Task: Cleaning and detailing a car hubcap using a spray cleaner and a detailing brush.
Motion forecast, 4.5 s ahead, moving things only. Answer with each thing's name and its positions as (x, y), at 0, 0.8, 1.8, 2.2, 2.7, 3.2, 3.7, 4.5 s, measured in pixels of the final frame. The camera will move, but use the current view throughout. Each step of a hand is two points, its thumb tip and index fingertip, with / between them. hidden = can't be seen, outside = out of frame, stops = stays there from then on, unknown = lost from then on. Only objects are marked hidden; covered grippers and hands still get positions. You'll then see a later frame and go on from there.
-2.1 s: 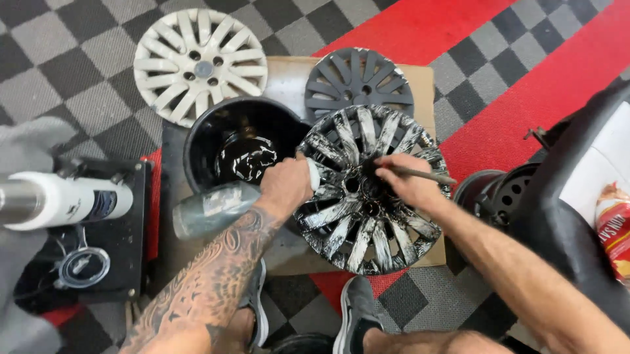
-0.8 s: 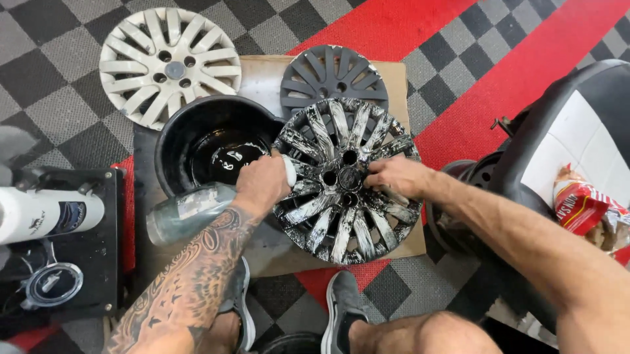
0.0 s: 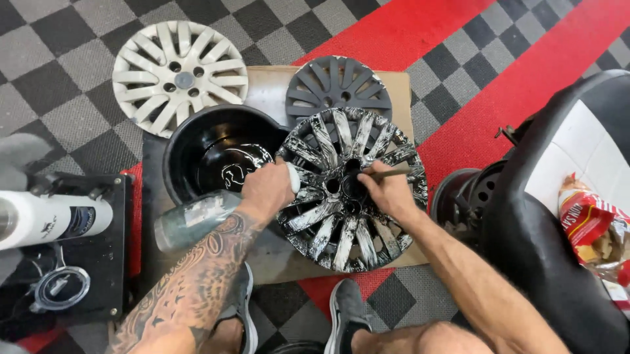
clear spray bottle with white trigger head: (215, 213) (213, 212) (295, 272) (334, 311) (324, 293) (320, 284) (315, 281) (314, 275)
detailing brush with red collar: (379, 176) (378, 166) (501, 200) (470, 244) (420, 250) (410, 257) (392, 271) (424, 273)
left hand: (284, 187)/(277, 164) (280, 185)/(272, 160) (331, 276)/(320, 219) (367, 299)/(338, 312) (354, 286)/(339, 262) (349, 279)/(334, 261) (346, 279)/(327, 250) (343, 267)/(329, 253)
right hand: (358, 181)/(364, 180) (359, 175)/(368, 172) (471, 192)/(475, 206) (435, 236)/(434, 240) (396, 243)/(390, 244) (396, 250)/(385, 260) (381, 262)/(377, 274) (392, 267)/(396, 267)

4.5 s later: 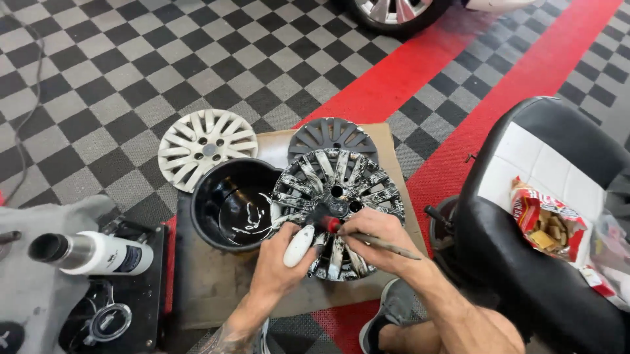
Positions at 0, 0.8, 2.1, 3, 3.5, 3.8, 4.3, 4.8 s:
black soapy hubcap: (338, 210) (338, 210) (340, 204) (365, 160) (333, 129) (335, 162) (345, 179) (348, 185)
clear spray bottle with white trigger head: (295, 256) (295, 270) (437, 251) (454, 254) (390, 266) (417, 246) (434, 237) (453, 242)
detailing brush with red collar: (362, 238) (438, 260) hidden hidden hidden hidden hidden hidden
left hand: (316, 248)/(306, 240) (316, 269)/(303, 233) (290, 178)/(289, 187) (323, 111)/(320, 143) (279, 89)/(265, 133) (322, 123)/(310, 148) (346, 128)/(336, 156) (357, 136)/(339, 160)
right hand: (342, 237)/(342, 235) (425, 260)/(427, 266) (420, 239)/(420, 214) (434, 227)/(443, 210) (379, 233)/(377, 227) (394, 229)/(398, 205) (401, 195)/(420, 204) (415, 200)/(425, 197)

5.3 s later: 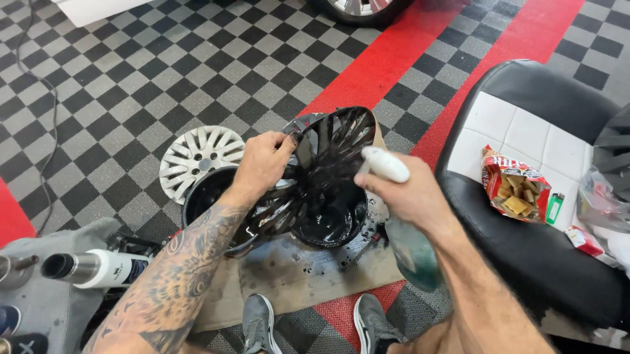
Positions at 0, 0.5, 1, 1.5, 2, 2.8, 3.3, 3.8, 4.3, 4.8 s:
black soapy hubcap: (310, 177) (315, 175) (321, 177) (318, 173) (321, 179) (321, 178) (329, 174) (329, 171) stops
clear spray bottle with white trigger head: (406, 224) (395, 223) (410, 228) (418, 217) (403, 214) (410, 228) (412, 216) (413, 200) (424, 225) (427, 212)
left hand: (295, 132)/(288, 155) (290, 139)/(286, 161) (298, 140)/(294, 158) (290, 148)/(286, 136) (295, 161)/(294, 144) (282, 177)/(288, 152) (300, 150)/(301, 144) (291, 159)/(293, 155) (286, 160)/(289, 156) (280, 172)/(278, 164)
right hand: (351, 180)/(370, 183) (345, 188)/(364, 191) (351, 187)/(376, 192) (369, 175)/(388, 183) (364, 170)/(384, 180) (355, 200)/(370, 161) (377, 171)/(381, 147) (377, 170)/(386, 140) (380, 192)/(379, 169) (384, 187)/(388, 160)

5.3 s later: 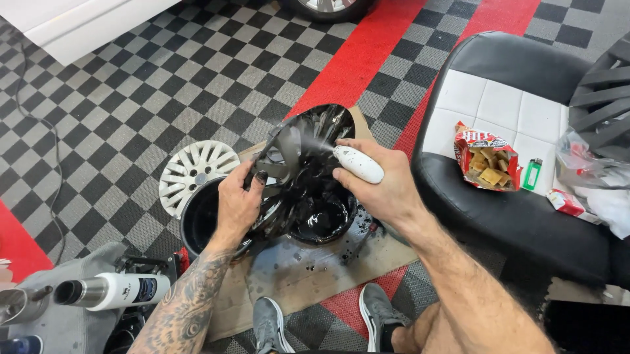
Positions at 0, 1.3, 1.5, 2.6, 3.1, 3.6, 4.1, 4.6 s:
clear spray bottle with white trigger head: (376, 197) (392, 202) (392, 199) (391, 195) (394, 205) (392, 192) (383, 194) (392, 193)
left hand: (265, 170)/(265, 161) (263, 172)/(266, 168) (268, 172)/(266, 168) (255, 177)/(257, 175) (247, 191)/(250, 177) (246, 197)/(252, 165) (244, 210)/(250, 181) (242, 216)/(247, 185)
right hand: (337, 176)/(338, 149) (349, 181)/(348, 153) (348, 175)/(353, 146) (345, 172)/(356, 145) (347, 178)/(352, 154) (345, 168)/(355, 139) (336, 172)/(344, 139) (343, 168)/(351, 139)

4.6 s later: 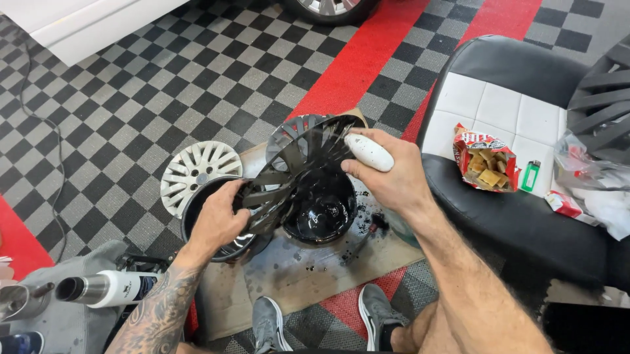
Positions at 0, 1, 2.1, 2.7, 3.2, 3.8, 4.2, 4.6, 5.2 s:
clear spray bottle with white trigger head: (390, 192) (387, 194) (394, 193) (396, 188) (396, 195) (371, 214) (361, 219) (353, 229) (363, 226)
left hand: (242, 214)/(248, 184) (274, 177)/(276, 139) (283, 156)/(294, 135) (283, 158)/(292, 137) (274, 161)/(286, 141) (247, 191)/(253, 168) (243, 197)/(249, 174) (243, 198)/(248, 176) (244, 193)/(250, 174)
right hand: (342, 166)/(350, 138) (350, 179)/(352, 154) (352, 162)/(360, 139) (355, 159)/(362, 136) (353, 168)/(364, 143) (335, 196)/(349, 189) (333, 195)/(339, 194) (321, 204)/(331, 201) (337, 188)/(353, 195)

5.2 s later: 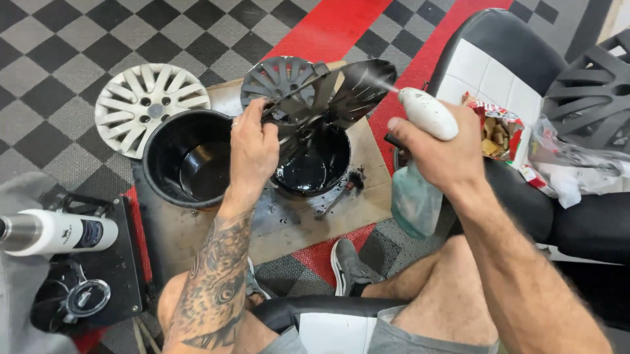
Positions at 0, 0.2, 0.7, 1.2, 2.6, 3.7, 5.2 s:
black soapy hubcap: (325, 106) (325, 108) (321, 109) (324, 108) (321, 115) (324, 119) (326, 113)
clear spray bottle with white trigger head: (419, 172) (415, 175) (418, 170) (422, 194) (412, 172) (413, 178) (408, 202)
left hand: (266, 124)/(276, 101) (266, 124)/(274, 102) (259, 125)/(269, 103) (255, 124)/(266, 105) (253, 112)/(262, 92) (259, 110)/(264, 96) (260, 112)/(266, 98)
right hand: (396, 129)/(412, 139) (384, 133)/(398, 139) (387, 118)/(400, 125) (379, 145)/(397, 153) (378, 118)/(398, 131) (387, 129)/(406, 142) (372, 152)/(389, 161)

